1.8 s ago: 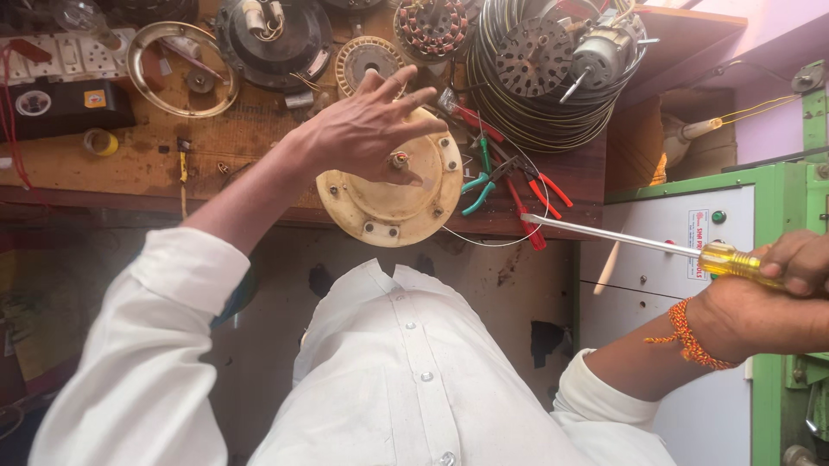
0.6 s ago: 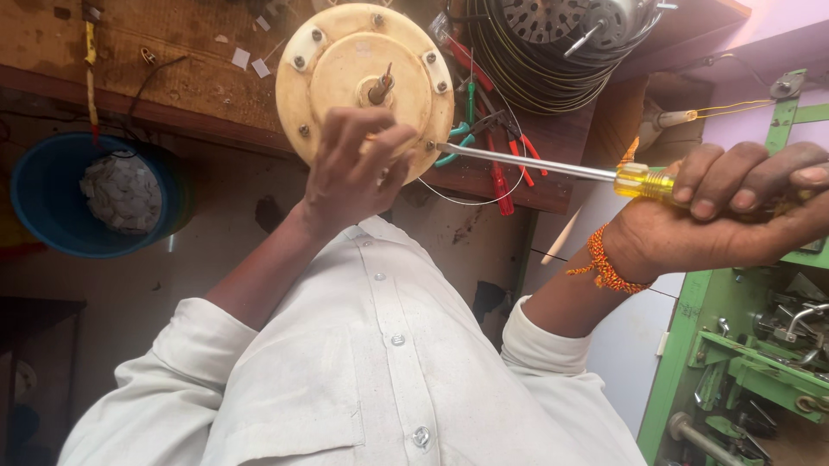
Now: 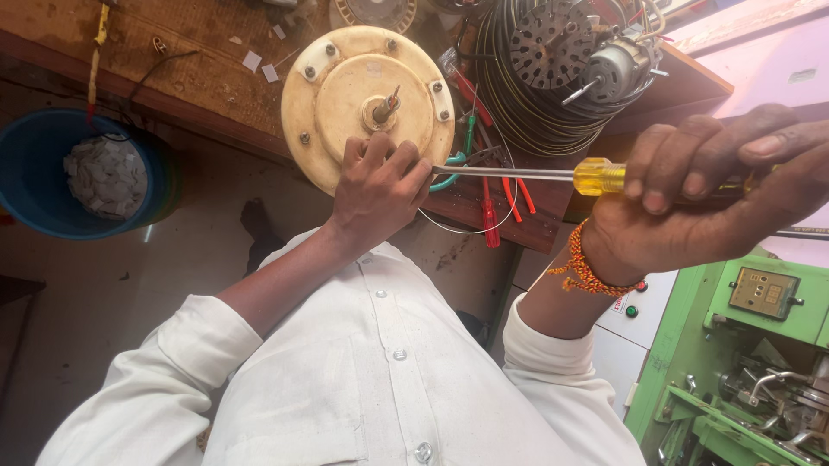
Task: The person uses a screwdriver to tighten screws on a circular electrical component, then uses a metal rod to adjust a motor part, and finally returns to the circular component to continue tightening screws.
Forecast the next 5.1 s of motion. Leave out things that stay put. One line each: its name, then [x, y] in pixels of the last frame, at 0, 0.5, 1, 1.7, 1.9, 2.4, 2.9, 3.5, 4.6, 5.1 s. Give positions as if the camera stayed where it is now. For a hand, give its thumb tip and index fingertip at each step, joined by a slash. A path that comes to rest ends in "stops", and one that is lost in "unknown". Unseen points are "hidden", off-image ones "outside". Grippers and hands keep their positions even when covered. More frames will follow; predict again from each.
cream round fan motor housing: [368, 113] [364, 116] [383, 119] [386, 82] [387, 94] [364, 116] [360, 111] [341, 117] [343, 117] [349, 149]
long yellow-handled screwdriver: [580, 176] [532, 154] [535, 137] [589, 204] [610, 271] [637, 304] [625, 263] [510, 201] [461, 181] [416, 240]
left hand: [427, 172]/[419, 169] [384, 139]/[350, 62] [411, 144]/[426, 62] [410, 115]/[438, 69] [408, 113]/[432, 97] [381, 140]/[430, 83] [401, 103]/[382, 11] [348, 199]/[353, 182] [362, 202]/[355, 190] [395, 168]/[411, 91]
right hand: [816, 189]/[748, 161] [740, 155]/[589, 104] [636, 265]/[667, 264] [782, 275]/[726, 249] [785, 347]/[716, 327] [789, 398]/[739, 371] [811, 322]/[751, 311] [734, 244]/[665, 204] [675, 177]/[618, 145] [711, 334]/[583, 348]

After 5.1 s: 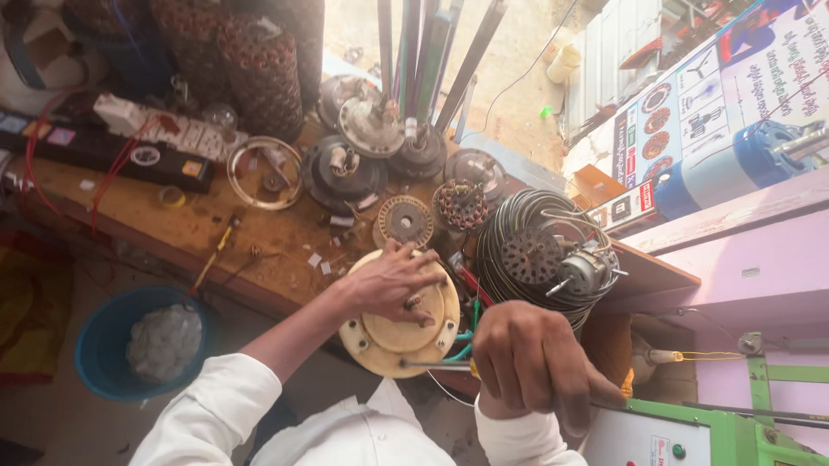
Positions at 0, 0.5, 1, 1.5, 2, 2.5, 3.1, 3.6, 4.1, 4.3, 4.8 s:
cream round fan motor housing: [399, 315] [413, 316] [416, 320] [410, 302] [406, 306] [403, 311] [407, 297] [409, 308] [406, 311] [414, 310] [409, 316]
long yellow-handled screwdriver: [471, 368] [526, 361] [552, 435] outside [591, 465] [585, 453] [554, 399] [536, 389] [526, 400] [525, 384] [525, 398]
left hand: [433, 330]/[445, 277] [438, 327]/[462, 265] [436, 336]/[486, 310] [428, 305]/[416, 261] [419, 313]/[427, 302] [416, 329]/[449, 280] [432, 344]/[438, 329] [436, 353]/[442, 350] [434, 356]/[437, 356] [444, 354]/[446, 336] [433, 347]/[456, 295]
right hand: [634, 419]/[577, 444] [655, 364]/[604, 366] outside outside outside outside [687, 447]/[678, 423] [637, 412]/[629, 418] [641, 451]/[622, 422] [636, 455]/[597, 399] outside

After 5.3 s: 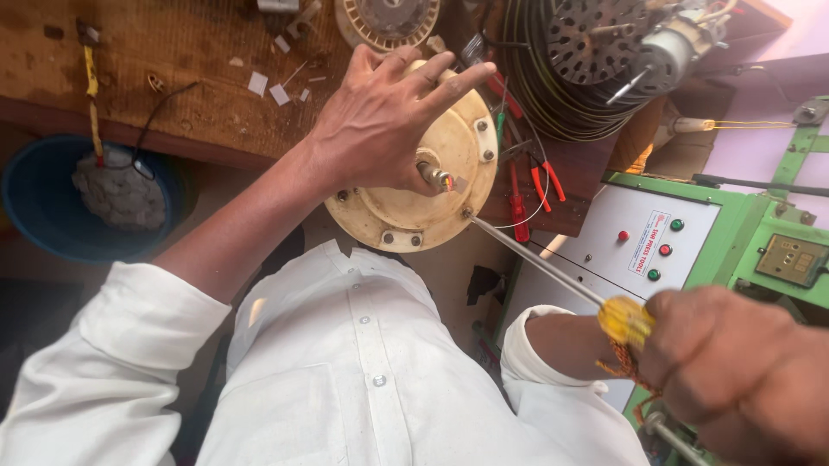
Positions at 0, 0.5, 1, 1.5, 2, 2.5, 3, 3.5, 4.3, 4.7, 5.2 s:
cream round fan motor housing: [407, 158] [414, 197] [411, 188] [403, 191] [402, 191] [434, 208] [419, 171] [429, 174] [422, 148] [412, 188] [415, 201]
long yellow-handled screwdriver: [611, 309] [655, 320] [648, 307] [626, 295] [618, 322] [639, 385] [604, 297] [610, 309] [717, 314] [627, 285] [646, 317]
left hand: [433, 199]/[484, 72] [444, 207]/[495, 121] [445, 170]/[402, 95] [442, 246]/[455, 228] [451, 248]/[462, 239] [450, 231]/[447, 180] [442, 199]/[491, 112] [445, 197]/[502, 89] [456, 139]/[430, 45] [441, 187]/[453, 142] [458, 194]/[432, 176]
right hand: [719, 439]/[724, 425] outside/[815, 410] outside/[798, 395] outside/[789, 369] outside/[756, 403] outside/[764, 428] [738, 429]/[727, 374] [744, 452]/[753, 431] outside outside/[803, 363] outside

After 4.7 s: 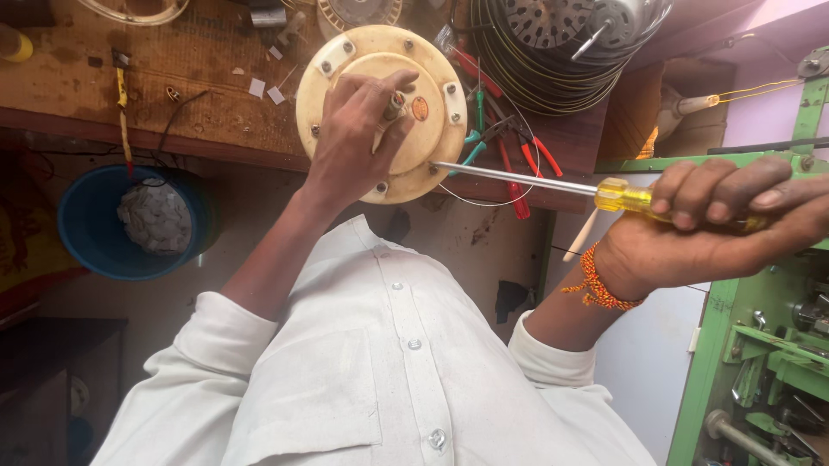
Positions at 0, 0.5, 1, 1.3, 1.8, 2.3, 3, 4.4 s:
cream round fan motor housing: [381, 115] [387, 131] [387, 136] [384, 136] [392, 151] [401, 141] [410, 126] [391, 152]
long yellow-handled screwdriver: [596, 192] [605, 196] [602, 181] [589, 184] [569, 191] [556, 217] [632, 165] [507, 113]
left hand: [411, 121]/[413, 73] [428, 128]/[401, 112] [438, 202]/[435, 187] [445, 197]/[435, 188] [423, 166]/[371, 104] [438, 149]/[438, 60] [435, 134]/[418, 37] [319, 217]/[332, 203]
right hand: [826, 223]/[758, 210] outside/[808, 193] [814, 125]/[783, 141] [787, 161]/[763, 151] [786, 225]/[724, 150] [706, 290]/[754, 240] outside/[800, 161] [453, 133]/[430, 85]

